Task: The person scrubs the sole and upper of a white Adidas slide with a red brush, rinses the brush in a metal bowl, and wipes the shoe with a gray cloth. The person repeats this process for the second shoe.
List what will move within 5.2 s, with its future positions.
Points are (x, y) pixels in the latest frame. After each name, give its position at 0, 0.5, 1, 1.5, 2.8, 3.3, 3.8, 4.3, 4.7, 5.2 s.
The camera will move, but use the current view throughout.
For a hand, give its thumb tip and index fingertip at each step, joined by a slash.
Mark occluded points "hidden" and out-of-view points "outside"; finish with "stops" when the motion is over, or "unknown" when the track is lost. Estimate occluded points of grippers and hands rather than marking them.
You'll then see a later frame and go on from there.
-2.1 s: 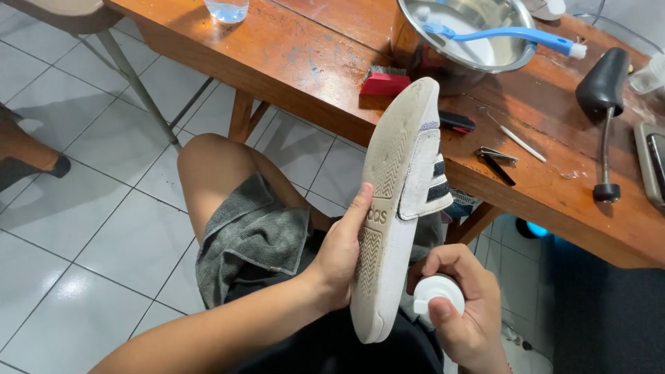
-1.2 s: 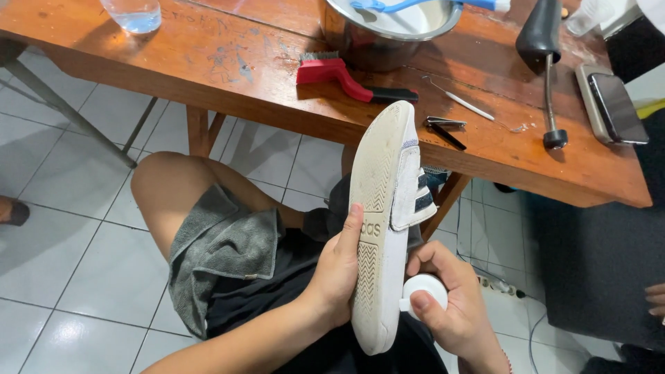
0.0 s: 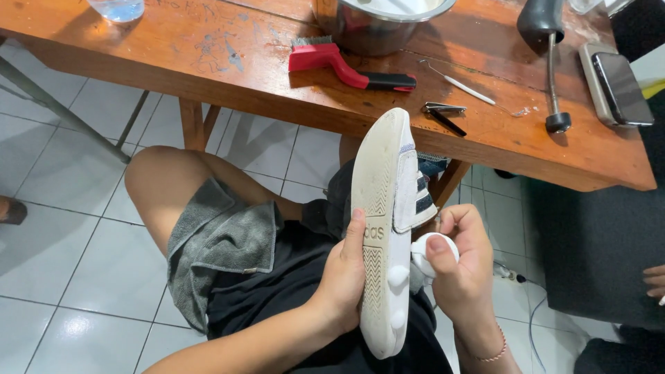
white Adidas slide with black stripes: (388, 231) (369, 223) (331, 230) (344, 238) (345, 242) (343, 246) (340, 251) (346, 256) (342, 247) (346, 248)
black foam bottle with white pump: (430, 260) (600, 117) (552, 30) (518, 53) stops
red scrub brush with black grip: (346, 71) (346, 71) (346, 71) (365, 79) (405, 7) outside (422, 86) (422, 197) (399, 292) (405, 241)
left hand: (357, 211)/(399, 226) (339, 203)/(381, 220) (303, 215)/(342, 232) (319, 235)/(339, 259) (321, 237)/(338, 258) (317, 238)/(350, 253) (313, 228)/(348, 243) (320, 235)/(356, 251) (316, 234)/(350, 245) (320, 235)/(353, 243)
right hand: (434, 237)/(442, 236) (584, 104)/(615, 86) (551, 5)/outside (376, 96)/(369, 77) outside/(410, 8) outside unknown

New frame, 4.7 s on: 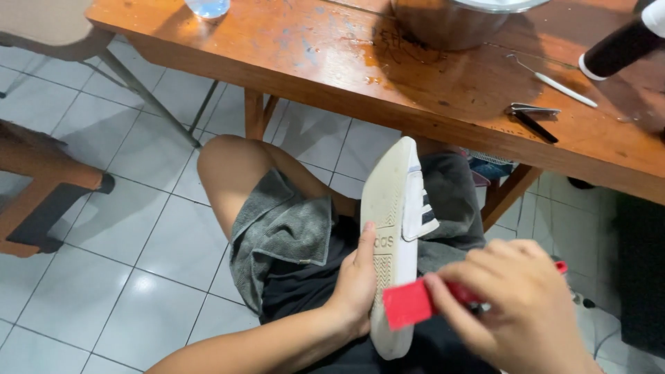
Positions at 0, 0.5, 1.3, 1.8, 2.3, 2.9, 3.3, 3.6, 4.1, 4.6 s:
white Adidas slide with black stripes: (395, 241) (399, 243) (400, 242) (405, 248) (425, 255) (442, 251) (440, 254) (439, 255) (436, 249) (432, 248)
red scrub brush with black grip: (457, 293) (469, 242) (460, 254) (451, 310) (501, 283) (475, 310) (465, 328) (461, 321) (499, 248) (469, 299)
left hand: (370, 226)/(402, 240) (374, 227)/(405, 238) (376, 223)/(407, 240) (382, 221)/(409, 249) (405, 225)/(435, 251) (423, 232)/(445, 264) (421, 228)/(443, 264) (419, 228)/(440, 263) (417, 229)/(441, 256) (413, 228)/(436, 256)
right hand: (430, 273)/(445, 280) (434, 242)/(453, 255) (428, 259)/(446, 267) (422, 287)/(437, 293) (478, 262)/(485, 273) (457, 276)/(481, 293) (437, 310)/(461, 322) (431, 304)/(462, 313) (463, 247)/(488, 262) (440, 282)/(470, 296)

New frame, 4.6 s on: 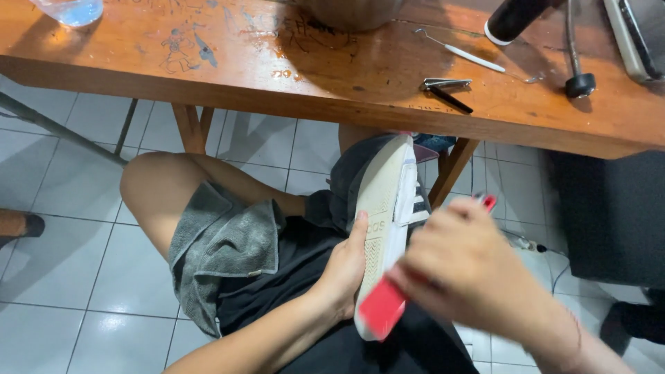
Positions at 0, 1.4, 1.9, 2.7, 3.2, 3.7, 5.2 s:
white Adidas slide with black stripes: (387, 231) (384, 225) (377, 221) (380, 223) (383, 226) (382, 222) (381, 220)
red scrub brush with black grip: (416, 278) (387, 308) (410, 269) (398, 288) (414, 225) (415, 241) (416, 214)
left hand: (364, 215)/(392, 237) (359, 206)/(386, 232) (351, 203)/(382, 219) (352, 206)/(388, 224) stops
right hand: (387, 267)/(418, 275) (364, 290)/(397, 295) (379, 267)/(400, 275) (371, 284)/(391, 282) (375, 233)/(412, 243) (384, 257)/(406, 257) (392, 211)/(414, 220)

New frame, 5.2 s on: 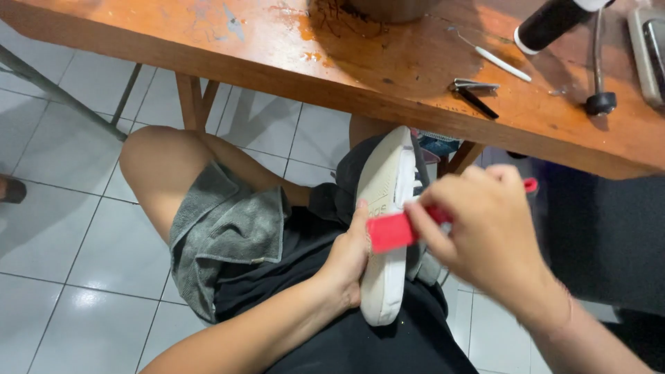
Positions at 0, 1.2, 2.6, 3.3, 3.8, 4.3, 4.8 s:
white Adidas slide with black stripes: (387, 218) (374, 209) (380, 212) (375, 207) (377, 209) (386, 215) (390, 220)
red scrub brush with black grip: (431, 216) (439, 297) (431, 311) (453, 261) (448, 248) (431, 236) (414, 257)
left hand: (364, 200)/(394, 224) (344, 193)/(382, 209) (350, 196)/(385, 214) (344, 194)/(382, 210) (350, 199)/(389, 217) (359, 203)/(396, 219) (363, 204)/(395, 225)
right hand: (407, 211)/(428, 221) (403, 316)/(399, 295) (415, 304)/(411, 296) (399, 294)/(407, 283) (406, 290)/(404, 276) (387, 266)/(417, 265) (380, 256)/(417, 260)

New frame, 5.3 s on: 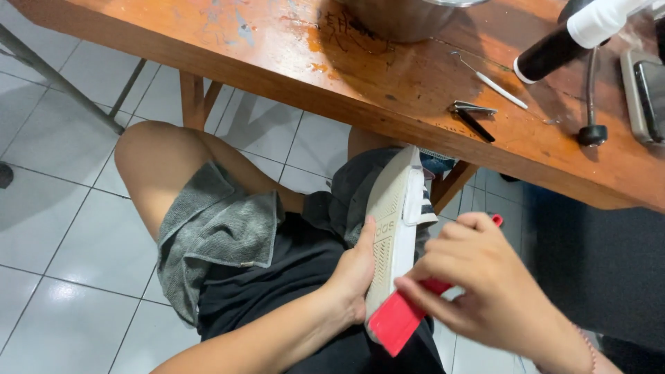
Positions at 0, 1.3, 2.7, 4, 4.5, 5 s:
white Adidas slide with black stripes: (396, 237) (374, 221) (404, 246) (388, 232) (370, 232) (379, 228)
red scrub brush with black grip: (428, 291) (427, 334) (469, 242) (443, 251) (436, 288) (430, 288)
left hand: (371, 216)/(401, 244) (347, 202)/(382, 220) (377, 221)/(407, 247) (360, 210)/(389, 235) (346, 209)/(377, 231) (352, 208)/(384, 229)
right hand: (403, 263)/(429, 273) (386, 318)/(409, 314) (430, 252)/(461, 269) (404, 257)/(437, 270) (405, 295)/(405, 290) (394, 287)/(420, 291)

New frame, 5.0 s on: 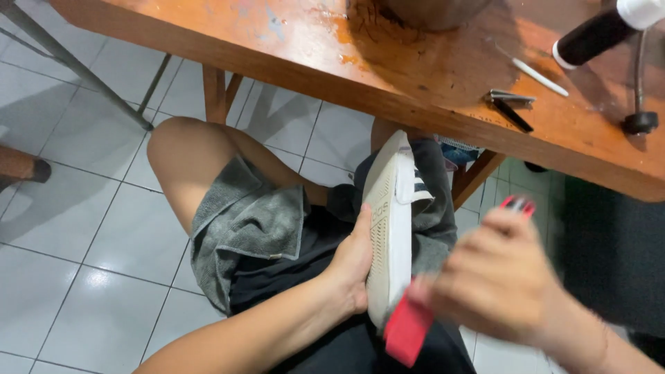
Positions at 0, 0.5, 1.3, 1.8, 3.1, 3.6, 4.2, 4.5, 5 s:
white Adidas slide with black stripes: (392, 226) (401, 238) (393, 234) (403, 236) (326, 231) (178, 141) (210, 130) (223, 109) (299, 98)
red scrub brush with black grip: (445, 291) (446, 293) outside outside outside (451, 66) (464, 71) stops
gray cloth: (431, 247) (431, 247) (431, 247) (431, 247) (431, 247) (431, 247) (419, 250) (458, 259) (497, 248)
left hand: (365, 206)/(397, 228) (372, 212)/(400, 240) (374, 217)/(396, 268) (383, 223)/(410, 261) (294, 211)/(338, 237) (149, 148)/(233, 184) (180, 129)/(249, 175) (195, 115)/(272, 162) (258, 107)/(317, 167)
right hand: (407, 289)/(434, 293) (414, 272)/(436, 281) outside outside outside (468, 95)/(455, 81) (413, 274)/(420, 240) (489, 259)/(483, 255) (527, 239)/(526, 210)

